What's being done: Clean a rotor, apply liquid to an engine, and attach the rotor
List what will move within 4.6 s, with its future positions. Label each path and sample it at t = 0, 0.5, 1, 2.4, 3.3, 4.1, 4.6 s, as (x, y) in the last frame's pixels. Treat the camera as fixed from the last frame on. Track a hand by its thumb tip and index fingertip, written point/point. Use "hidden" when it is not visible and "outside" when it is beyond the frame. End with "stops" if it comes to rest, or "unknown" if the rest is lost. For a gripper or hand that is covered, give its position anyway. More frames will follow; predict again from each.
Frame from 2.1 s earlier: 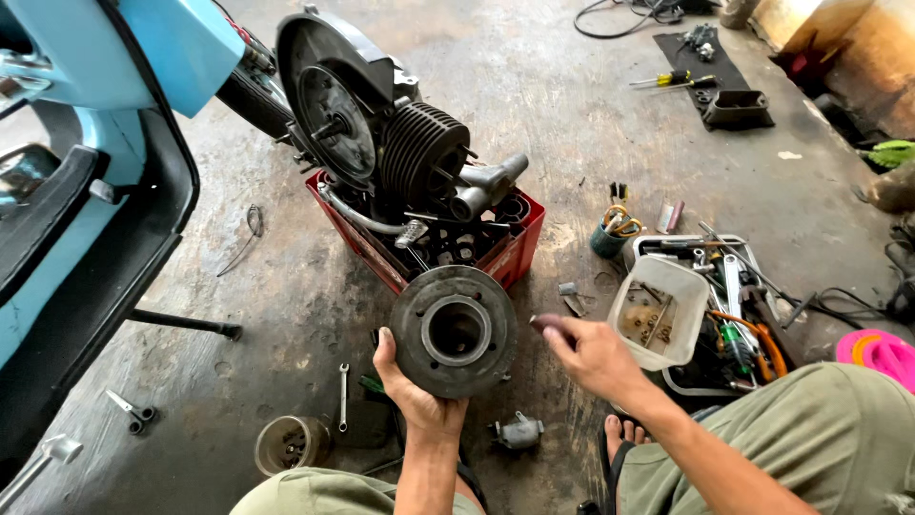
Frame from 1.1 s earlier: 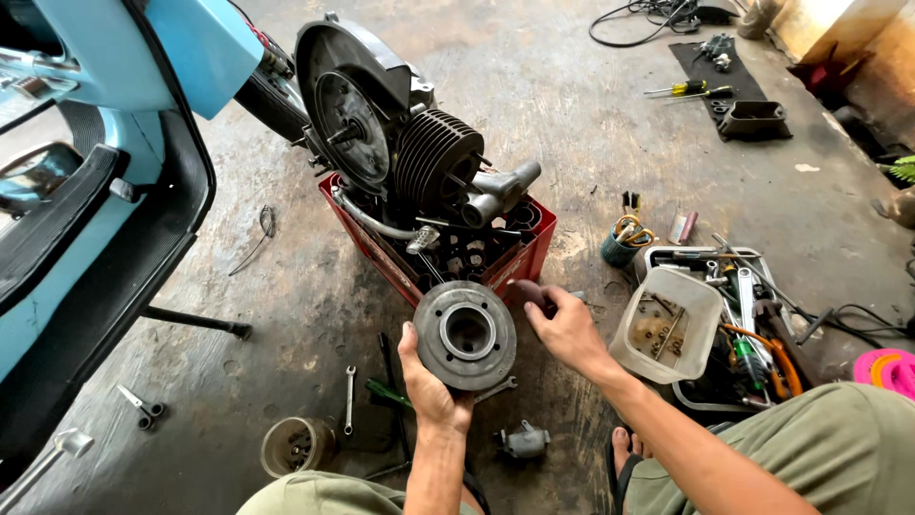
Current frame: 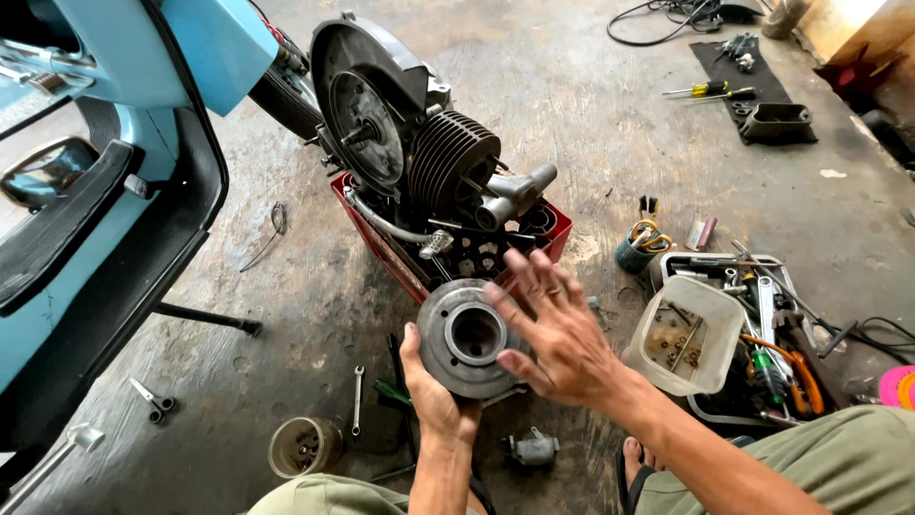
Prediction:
round finned metal rotor: (472, 338) (462, 335) (609, 312) (486, 342) (453, 343) (460, 334) (455, 333)
black cleaning cloth: hidden hidden hidden (518, 330) (486, 313) (491, 307) (474, 322)
left hand: (409, 327)/(451, 303) (407, 328)/(449, 306) (560, 277)/(592, 273) (423, 301)/(480, 295) (398, 329)/(443, 310) (409, 328)/(444, 309) (403, 326)/(425, 316)
right hand: (500, 355)/(492, 278) (480, 396)/(462, 331) (763, 263)/(748, 251) (518, 363)/(493, 345) (478, 357)/(465, 345) (480, 357)/(466, 341) (485, 340)/(486, 332)

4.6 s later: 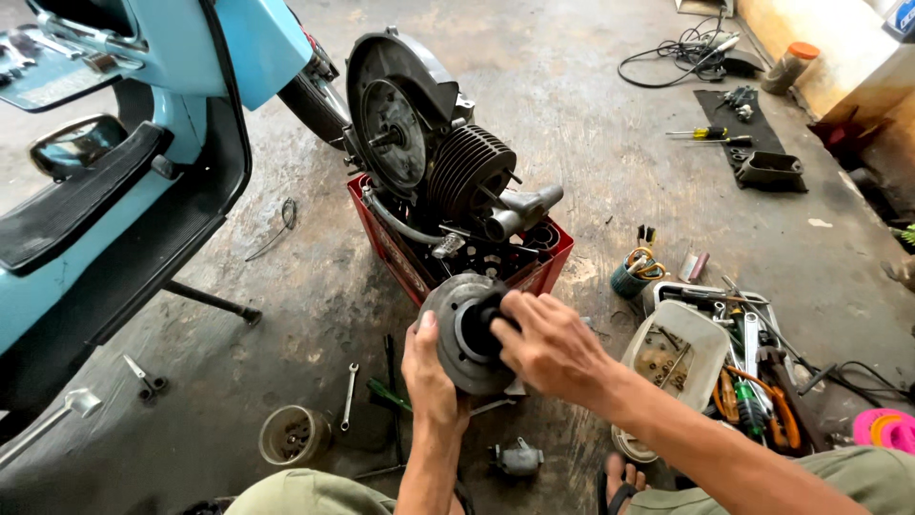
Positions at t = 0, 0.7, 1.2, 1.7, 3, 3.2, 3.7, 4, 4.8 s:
round finned metal rotor: (469, 333) (504, 322) (481, 340) (492, 351) (490, 342) (489, 348) (493, 342) (491, 341) (499, 345)
black cleaning cloth: (489, 323) (554, 357) (542, 384) (518, 340) (520, 347) (526, 369) (532, 362) (528, 358) (557, 387)
left hand: (421, 321)/(441, 315) (445, 325)/(465, 303) (457, 359)/(479, 324) (466, 342)/(501, 339) (477, 342)/(469, 300) (483, 344)/(471, 300) (504, 354)/(475, 297) (496, 346)/(472, 298) (487, 348)/(473, 301)
right hand: (498, 341)/(499, 334) (547, 319)/(556, 287) (540, 337)/(540, 319) (536, 359)/(516, 348) (531, 361)/(526, 345) (533, 355)/(527, 343) (528, 362)/(534, 351) (529, 357)/(531, 345) (553, 354)/(541, 356)

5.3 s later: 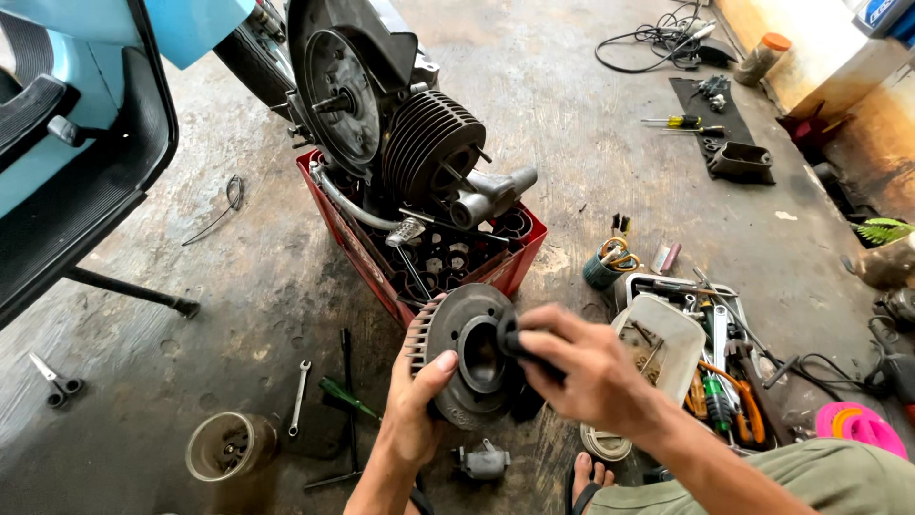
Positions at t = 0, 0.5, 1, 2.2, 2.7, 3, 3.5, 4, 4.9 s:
round finned metal rotor: (469, 355) (464, 348) (466, 352) (474, 362) (470, 359) (464, 367) (471, 374) (468, 356) (457, 345)
black cleaning cloth: (522, 358) (502, 359) (504, 367) (508, 337) (512, 426) (583, 353) (504, 344) (529, 382) (502, 355)
left hand: (448, 356)/(449, 301) (452, 353)/(444, 297) (457, 353)/(448, 299) (420, 350)/(472, 331) (452, 365)/(459, 306) (396, 358)/(449, 332) (410, 361)/(473, 343) (417, 346)/(463, 321) (433, 348)/(440, 307)
right hand: (523, 355)/(521, 342) (506, 364)/(503, 344) (502, 367)/(500, 348) (528, 369)/(516, 351) (525, 392)/(496, 401) (596, 319)/(571, 317) (527, 393)/(511, 376) (533, 363)/(531, 347) (499, 383)/(504, 368)

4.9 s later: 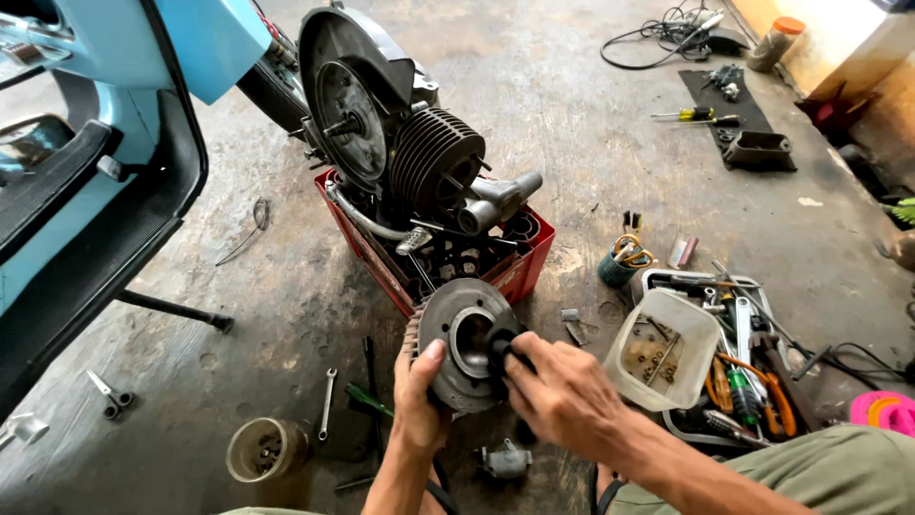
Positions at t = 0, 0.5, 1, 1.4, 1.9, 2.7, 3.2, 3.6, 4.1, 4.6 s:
round finned metal rotor: (463, 345) (473, 347) (478, 352) (480, 356) (474, 354) (476, 353) (472, 350) (481, 356) stops
black cleaning cloth: (506, 352) (497, 333) (490, 341) (493, 354) (597, 317) (566, 398) (548, 396) (534, 377) (527, 352) (522, 353)
left hand: (440, 347)/(447, 309) (439, 345)/(477, 329) (443, 339)/(479, 347) (447, 342)/(480, 353) (403, 338)/(455, 316) (448, 359)/(459, 312) (473, 373)/(438, 299) (485, 374)/(450, 306) (492, 375)/(449, 307) (492, 379)/(451, 310)
right hand: (504, 379)/(508, 364) (500, 361)/(505, 349) (489, 384)/(491, 373) (497, 387)/(498, 386) (612, 276)/(592, 277) (519, 351)/(518, 324) (520, 337)/(519, 325) (518, 342)/(529, 347) stops

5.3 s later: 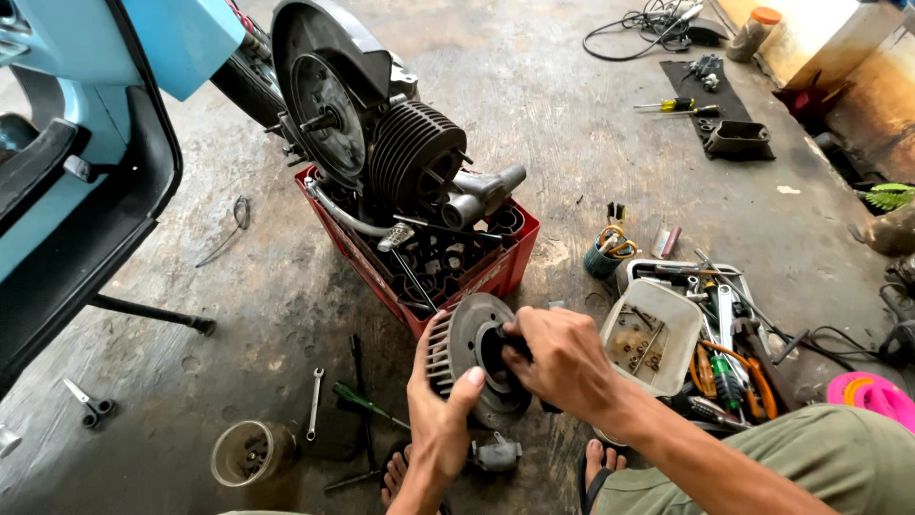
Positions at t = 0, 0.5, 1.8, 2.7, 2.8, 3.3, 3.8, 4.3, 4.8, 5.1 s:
black cleaning cloth: (512, 355) (585, 341) (525, 321) (524, 379) (525, 379) (568, 348) (519, 352) (518, 375) (546, 379) (573, 328)
left hand: (477, 374)/(442, 312) (426, 354)/(477, 329) (463, 356)/(463, 311) (466, 351)/(468, 318) (466, 350)/(468, 319) (448, 350)/(460, 308) (454, 355)/(458, 313) (449, 355)/(449, 310) (418, 353)/(458, 333) (402, 360)/(446, 333)
right hand: (497, 343)/(518, 341) (593, 266)/(590, 249) (512, 361)/(508, 345) (519, 378)/(508, 360) (520, 379)/(508, 362) (564, 298)/(557, 289) (521, 383)/(509, 368) (509, 384)/(502, 378) (552, 313)/(541, 300) (587, 287)/(572, 273)

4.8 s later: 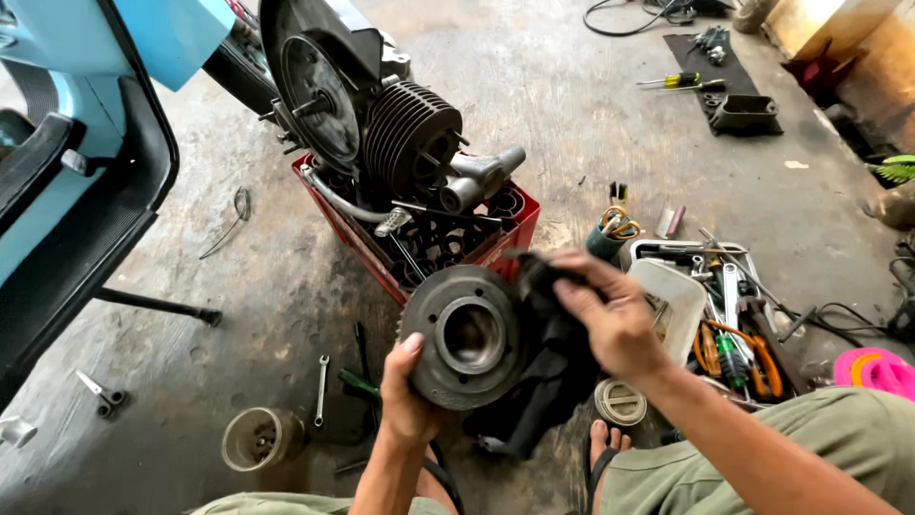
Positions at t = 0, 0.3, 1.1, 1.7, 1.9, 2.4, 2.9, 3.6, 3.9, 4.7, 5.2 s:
round finned metal rotor: (463, 336) (462, 337) (457, 335) (466, 340) (471, 341) (477, 345) (456, 315) (504, 315) (510, 315) (449, 241) (449, 239)
black cleaning cloth: (546, 358) (573, 307) (506, 373) stops
left hand: (418, 335)/(458, 315) (403, 342)/(446, 315) (403, 338)/(444, 312) (420, 337)/(459, 305) (427, 333)/(460, 302) (440, 336)/(476, 290) (399, 313)/(437, 286) (444, 288)/(492, 279) (463, 287)/(499, 285) (432, 251)/(411, 256) (424, 253)/(405, 250)
right hand: (552, 292)/(540, 279) (588, 264)/(572, 250) (526, 341)/(521, 315) (470, 413)/(467, 299) (474, 423)/(442, 342) (485, 380)/(464, 322) (537, 291)/(519, 241) (512, 391)/(541, 249) (519, 385)/(538, 258) (462, 287)/(468, 205) (457, 283)/(468, 202)

